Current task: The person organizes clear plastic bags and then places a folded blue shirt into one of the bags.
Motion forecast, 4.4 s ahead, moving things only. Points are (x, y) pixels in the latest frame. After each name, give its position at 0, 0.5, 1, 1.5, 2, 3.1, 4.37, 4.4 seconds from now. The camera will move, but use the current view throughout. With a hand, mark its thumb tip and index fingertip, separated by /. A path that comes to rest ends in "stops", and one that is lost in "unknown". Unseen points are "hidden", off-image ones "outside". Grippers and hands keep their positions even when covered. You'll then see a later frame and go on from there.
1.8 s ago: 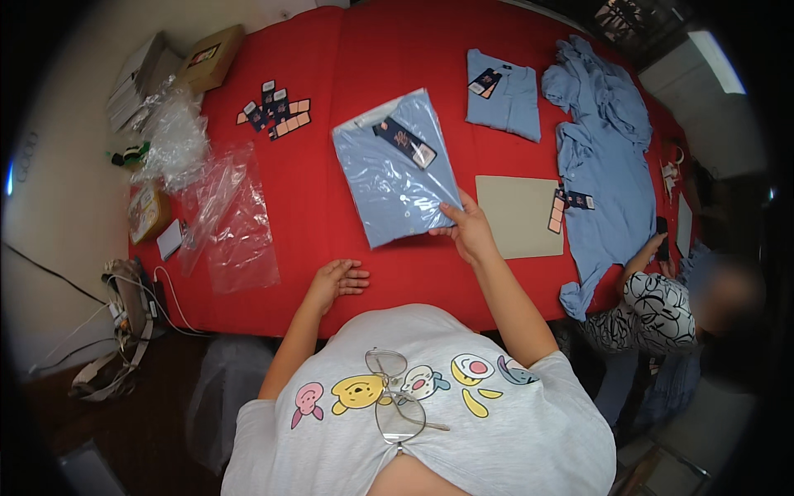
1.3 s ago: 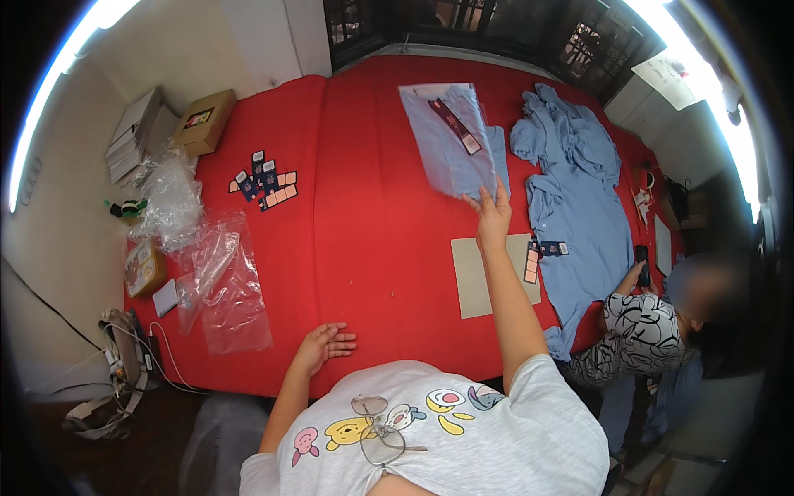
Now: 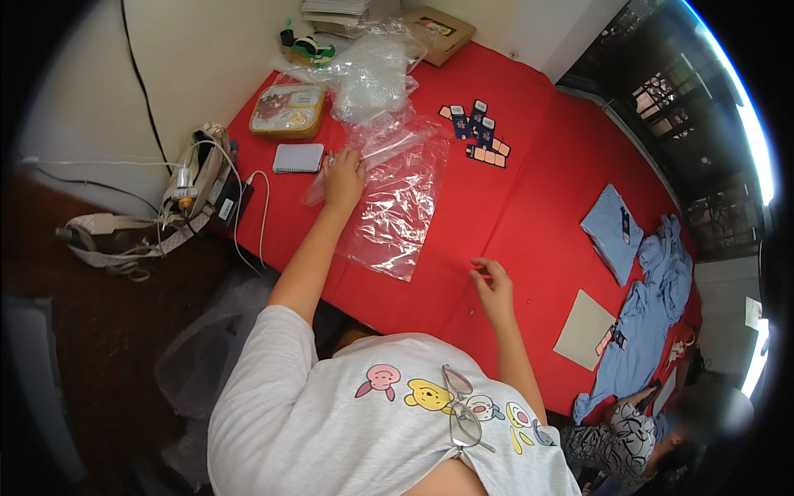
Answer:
pre-bagged folded blue shirt: (612, 232) (612, 232) (612, 232) (612, 232) (613, 226) (555, 234) stops
folded blue buttoned shirt with tags: hidden hidden hidden hidden (621, 251) (477, 328) stops
clear plastic bag: (370, 159) (470, 226) (490, 275) (501, 293) (479, 298) (371, 262) (443, 400) (442, 409)
left hand: (360, 167)/(357, 154) (430, 275)/(432, 263) (465, 261)/(467, 259) (493, 281)/(491, 281) (455, 299)/(454, 297) (343, 216)/(344, 218) (420, 414)/(449, 390) (420, 419)/(448, 396)
right hand: (473, 270)/(473, 258) (471, 237)/(466, 230) (497, 303)/(490, 292) (575, 299)/(573, 292) (607, 251)/(601, 254) (460, 383)/(469, 375) (467, 407)/(488, 385) (462, 413)/(481, 389)

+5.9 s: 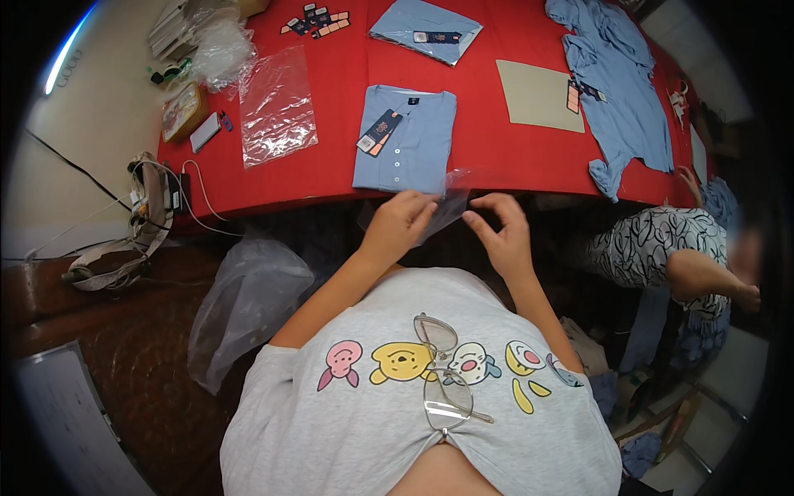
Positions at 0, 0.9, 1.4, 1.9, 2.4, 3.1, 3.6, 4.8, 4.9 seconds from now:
folded blue buttoned shirt with tags: (404, 140) (404, 140) (404, 144) (416, 159) stops
clear plastic bag: (428, 213) (432, 254) (411, 258) (413, 252) (436, 242) (408, 221) (404, 213) (418, 207) (419, 204)
left hand: (435, 211)/(438, 199) (407, 260)/(402, 255) (397, 112)/(397, 96) (417, 138)/(410, 109) (416, 263)/(407, 260) (373, 214)/(375, 214) (356, 187)/(357, 185) (384, 181)/(379, 176) (383, 181)/(378, 176)
right hand: (472, 215)/(481, 202) (466, 255)/(461, 252) (446, 261)/(443, 257) (450, 258)/(449, 255) (459, 243)/(457, 239) (446, 196)/(449, 191) (447, 191)/(450, 187) (469, 182)/(472, 179) (466, 173)/(468, 169)

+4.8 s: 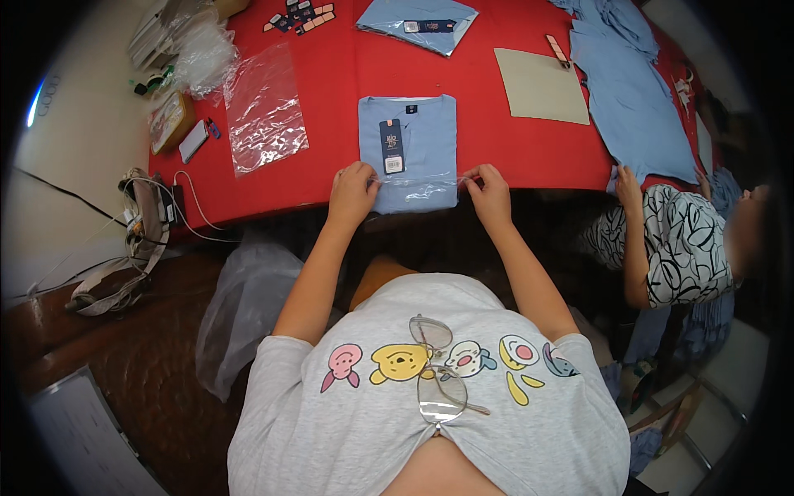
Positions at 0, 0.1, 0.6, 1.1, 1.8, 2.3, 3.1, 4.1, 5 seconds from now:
clear plastic bag: (416, 208) (416, 205) (411, 205) (411, 193) (411, 193) (408, 189) (410, 167) (414, 157) (412, 160)
left hand: (379, 183)/(373, 178) (378, 183)/(372, 178) (381, 183)/(377, 177) (390, 184)/(384, 178) (375, 181)/(374, 185) (366, 164)/(362, 162) (381, 142)/(377, 137) (378, 115)/(373, 115) (392, 121)/(384, 125)
right hand: (467, 180)/(470, 177) (464, 171)/(466, 167) (452, 157)/(457, 156) (452, 159)/(456, 157) (455, 158)/(458, 156) (457, 159)/(461, 158) (460, 145)/(461, 141) (463, 125)/(467, 121) (465, 135)/(470, 132)

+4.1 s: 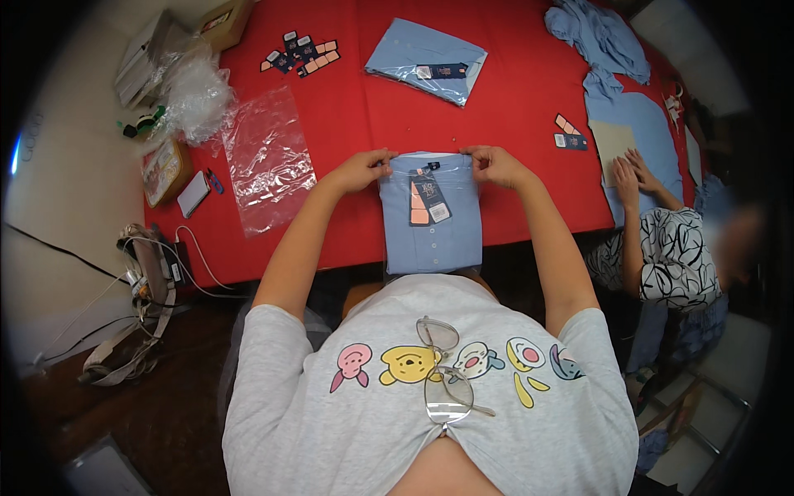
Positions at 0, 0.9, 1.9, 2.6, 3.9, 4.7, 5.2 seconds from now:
folded blue buttoned shirt with tags: (431, 212) (429, 215) (430, 213) (423, 215) (396, 145) (405, 162) (405, 162)
clear plastic bag: (431, 217) (434, 224) (437, 216) (429, 208) (400, 160) (403, 166) (403, 166)
left hand: (391, 173)/(386, 172) (407, 180)/(400, 185) (415, 189)/(411, 185) (386, 151)/(380, 153) (403, 197)/(416, 165) (409, 150)/(408, 123) (416, 158)/(414, 130)
right hand: (476, 180)/(480, 177) (482, 196)/(487, 193) (476, 180)/(480, 178) (463, 146)/(465, 143) (425, 241)/(409, 222) (407, 155)/(414, 123) (406, 166)/(418, 132)

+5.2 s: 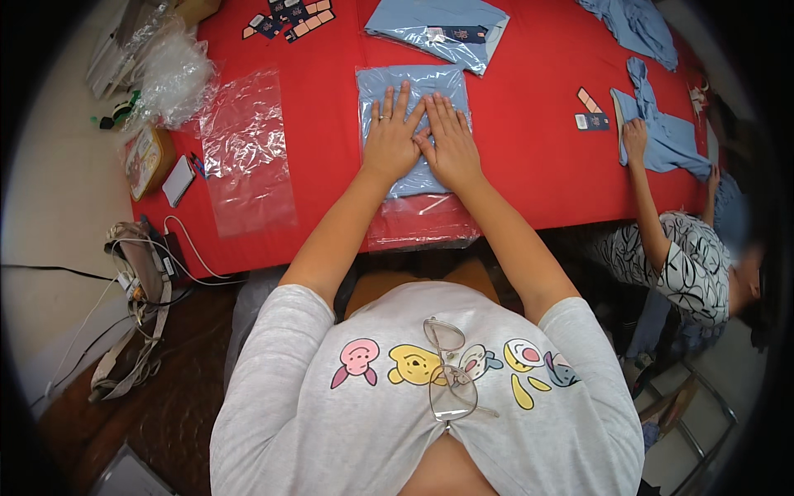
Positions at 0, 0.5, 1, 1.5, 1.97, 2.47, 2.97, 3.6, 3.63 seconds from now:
folded blue buttoned shirt with tags: (414, 131) (414, 131) (414, 131) (415, 136) (421, 136) (425, 122) (450, 64) (448, 24) (449, 26)
clear plastic bag: (417, 151) (421, 165) (417, 148) (415, 139) (421, 136) (425, 122) (450, 64) (448, 24) (449, 26)
left hand: (429, 129)/(427, 97) (390, 250)/(402, 224) (383, 170)/(386, 173) (384, 160)/(392, 131) (421, 139)/(431, 106) (427, 149)/(431, 110) (418, 84)/(418, 68) (401, 32)/(373, 22) (406, 35)/(380, 28)
right hand: (418, 139)/(432, 99) (474, 245)/(469, 231) (470, 174)/(465, 179) (463, 159)/(463, 137) (414, 196)/(423, 143) (450, 183)/(427, 153) (536, 87)/(557, 62) (486, 47)/(495, 45) (487, 49)/(495, 46)

